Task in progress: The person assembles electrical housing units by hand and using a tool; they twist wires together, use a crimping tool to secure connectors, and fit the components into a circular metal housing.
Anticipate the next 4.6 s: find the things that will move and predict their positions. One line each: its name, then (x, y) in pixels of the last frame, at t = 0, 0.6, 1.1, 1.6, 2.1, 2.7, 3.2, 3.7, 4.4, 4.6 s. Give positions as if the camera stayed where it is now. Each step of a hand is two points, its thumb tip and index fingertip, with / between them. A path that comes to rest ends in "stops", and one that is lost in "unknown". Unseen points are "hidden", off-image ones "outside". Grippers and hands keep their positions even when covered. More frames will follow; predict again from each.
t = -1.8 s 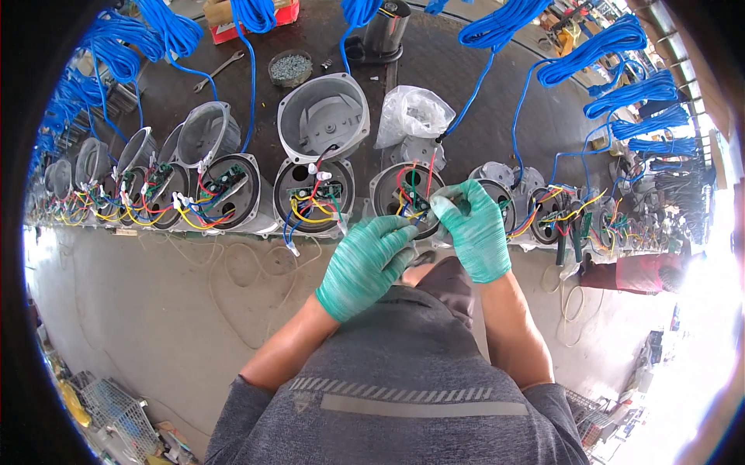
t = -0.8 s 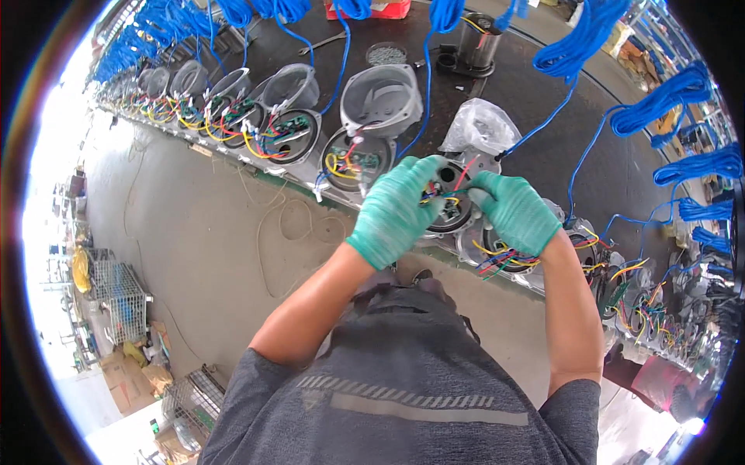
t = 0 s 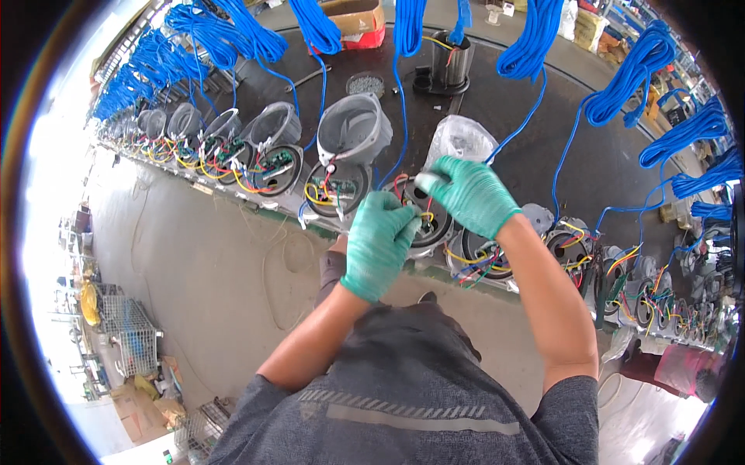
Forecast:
bunch of red, yellow and blue wires: (417, 212) (408, 204) (409, 188) (426, 218) (426, 211) (431, 216) (432, 210) (435, 212) (433, 216) (441, 225)
left hand: (411, 220)/(411, 210) (410, 223)/(413, 212) (410, 231)/(429, 208) (398, 243)/(418, 226) (416, 217)/(410, 217) (417, 214)/(423, 206) (415, 212)/(418, 207) (420, 215)/(421, 215) (419, 217)/(422, 217) (426, 219)/(427, 216)
right hand: (422, 181)/(433, 185) (413, 200)/(420, 195) (420, 227)/(414, 205) (458, 184)/(459, 181) (455, 185)/(439, 170) (457, 225)/(444, 218) (453, 214)/(441, 197) (454, 214)/(457, 207) (452, 212)/(451, 207) (458, 208)/(467, 206)

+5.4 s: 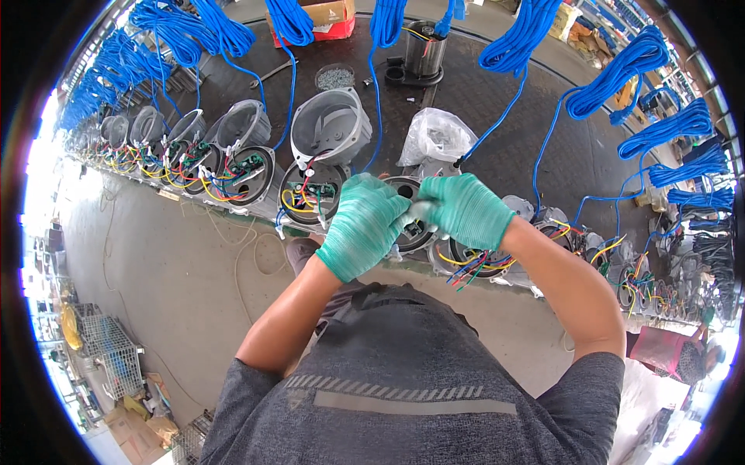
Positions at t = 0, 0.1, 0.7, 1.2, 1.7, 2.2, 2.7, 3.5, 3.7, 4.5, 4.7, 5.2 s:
right hand: (417, 214)/(426, 208) (430, 205)/(432, 207) (443, 211)/(437, 207) (443, 179)/(439, 172) (435, 212)/(423, 206) (441, 197)/(434, 195) (423, 208)/(425, 202) (442, 217)/(437, 208) (436, 229)/(434, 222) (439, 227)/(433, 217) (439, 203)/(426, 190) (428, 202)/(433, 198)

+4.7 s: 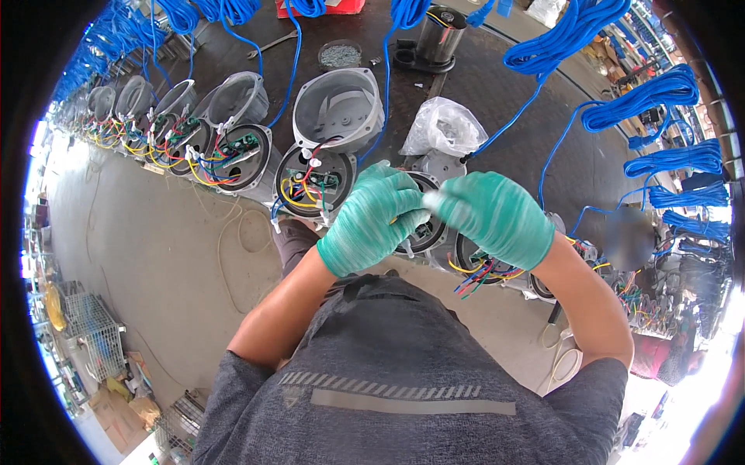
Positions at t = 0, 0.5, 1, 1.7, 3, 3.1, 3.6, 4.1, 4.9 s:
black crimping pliers: (555, 312) (555, 312) (555, 312) (555, 312) (570, 287) (564, 284) (598, 344) (443, 296) (430, 269)
bunch of red, yellow and blue wires: (421, 209) (429, 212) (430, 219) (434, 207) (413, 214) (415, 214) (414, 217) (414, 223) (419, 222)
small white crimp connector: hidden hidden hidden (462, 138) (439, 210) (440, 210) (441, 212) (434, 218) (438, 226)
left hand: (419, 218)/(424, 207) (420, 223)/(420, 213) (418, 233)/(424, 218) (425, 218)/(426, 208) (416, 219)/(421, 212) (416, 218)/(422, 209) (417, 217)/(424, 212) (414, 224)/(421, 218) (410, 234)/(422, 221)
right hand: (455, 208)/(444, 193) (442, 204)/(446, 198) (438, 134)/(440, 129) (474, 154)/(462, 136) (580, 300)/(594, 283) (553, 305)/(574, 287) (574, 344)/(584, 332) (434, 324)/(452, 284) (414, 299)/(442, 240)

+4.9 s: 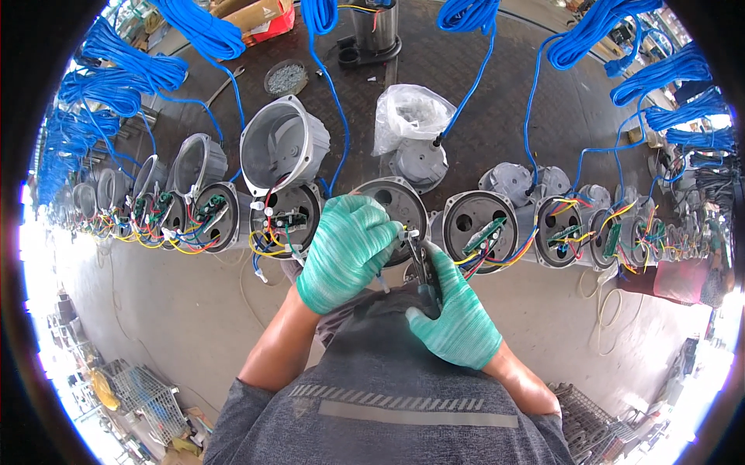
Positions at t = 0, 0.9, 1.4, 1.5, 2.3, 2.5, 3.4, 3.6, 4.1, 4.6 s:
gray metal housing cover with blue cord: (419, 163) (419, 163) (419, 163) (419, 163) (419, 163) (421, 164) (434, 168) (470, 156) (434, 131) (409, 141)
black crimping pliers: (425, 273) (569, 284) (594, 223) (561, 204) (476, 220) (477, 222) (484, 230) stops
bunch of red, yellow and blue wires: (396, 232) (383, 230) (366, 229) (369, 231) (370, 229) (369, 229) (374, 237) (375, 226) (373, 236) (373, 236)
small white crimp connector: (412, 234) (404, 222) (393, 204) (393, 204) (393, 204) (393, 204) (393, 204) (393, 204) (393, 204) hidden
left hand: (391, 246)/(397, 231) (385, 224)/(383, 224) (333, 222)/(340, 202) (332, 226)/(337, 205) (347, 244)/(335, 215) (342, 240)/(341, 224) (356, 269)/(361, 249) (354, 267)/(360, 238) (403, 244)/(303, 11) (343, 129)/(358, 113)
right hand: (413, 311)/(428, 241) (547, 342)/(572, 237) (582, 239)/(602, 181) (558, 231)/(559, 165) (466, 232)/(446, 182) (421, 233)/(382, 205) (468, 148)/(460, 143) (483, 119)/(482, 111) (568, 30)/(573, 74) (588, 76)/(568, 57)

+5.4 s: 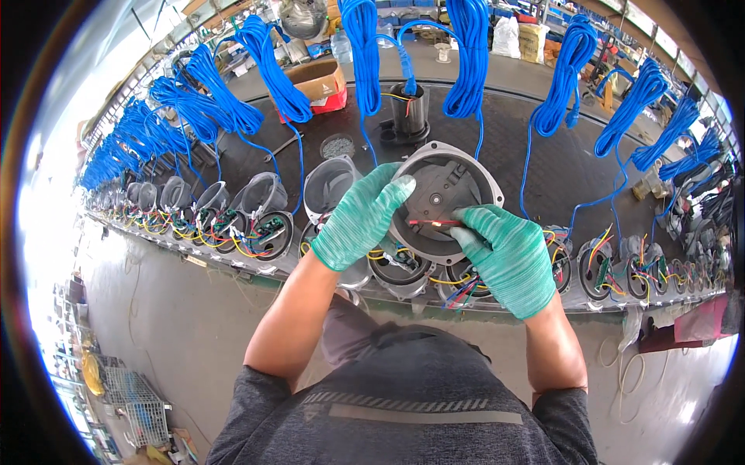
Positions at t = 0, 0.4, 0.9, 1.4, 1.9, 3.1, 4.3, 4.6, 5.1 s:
gray metal housing cover with blue cord: (445, 202) (444, 211) (434, 209) (417, 201) (416, 207) (386, 194) (403, 189) (411, 190) (411, 195)
bunch of red, yellow and blue wires: (391, 258) (391, 258) (391, 258) (391, 258) (391, 258) (391, 258) (413, 257) stops
left hand: (412, 181)/(417, 178) (413, 188)/(416, 185) (396, 189)/(410, 176) (367, 187)/(377, 172) (368, 207)/(378, 185) (393, 183)/(404, 176) (419, 242)/(425, 232) (415, 245)/(419, 238) (413, 248)/(415, 237)
right hand: (459, 234)/(460, 215) (461, 228)/(461, 215) (439, 265)/(433, 246) (450, 250)/(448, 230) (455, 218)/(468, 208) (389, 174)/(397, 164) (428, 266)/(428, 259) (427, 254)/(428, 244) (427, 251)/(428, 242)

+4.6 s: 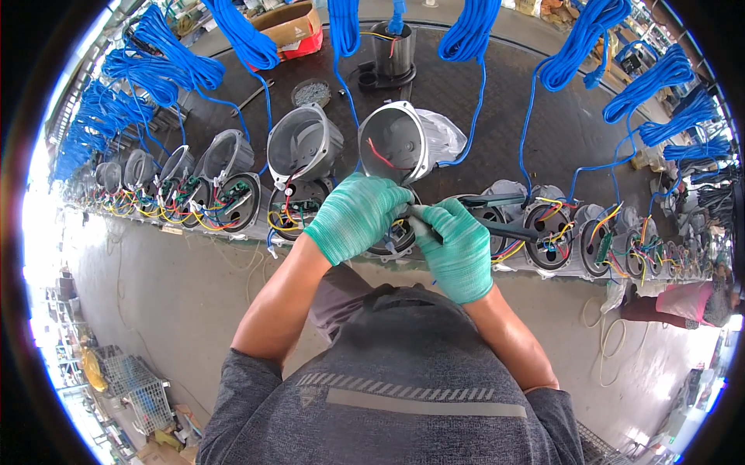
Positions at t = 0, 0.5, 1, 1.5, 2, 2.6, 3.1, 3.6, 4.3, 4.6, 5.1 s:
gray metal housing cover with blue cord: (396, 143) (396, 149) (410, 158) (401, 155) (401, 154) (401, 155) (399, 157) (396, 166) (399, 167) (403, 166) (406, 158)
left hand: (401, 209)/(406, 200) (399, 214)/(401, 202) (398, 224)/(402, 211) (393, 221)/(397, 205) (390, 223)/(394, 206) (388, 224)/(393, 207) (386, 227)/(391, 211) (384, 235)/(390, 220) (407, 236)/(410, 215) (416, 229)/(414, 214) (396, 229)/(403, 215)
right hand: (416, 221)/(418, 210) (416, 218)/(418, 207) (419, 221)/(411, 235) (422, 227)/(415, 213) (428, 218)/(427, 204) (417, 225)/(412, 230) (403, 230)/(396, 215) (469, 131)/(453, 124) (426, 139)/(425, 139) (464, 129)/(460, 126) (456, 212)/(450, 196)

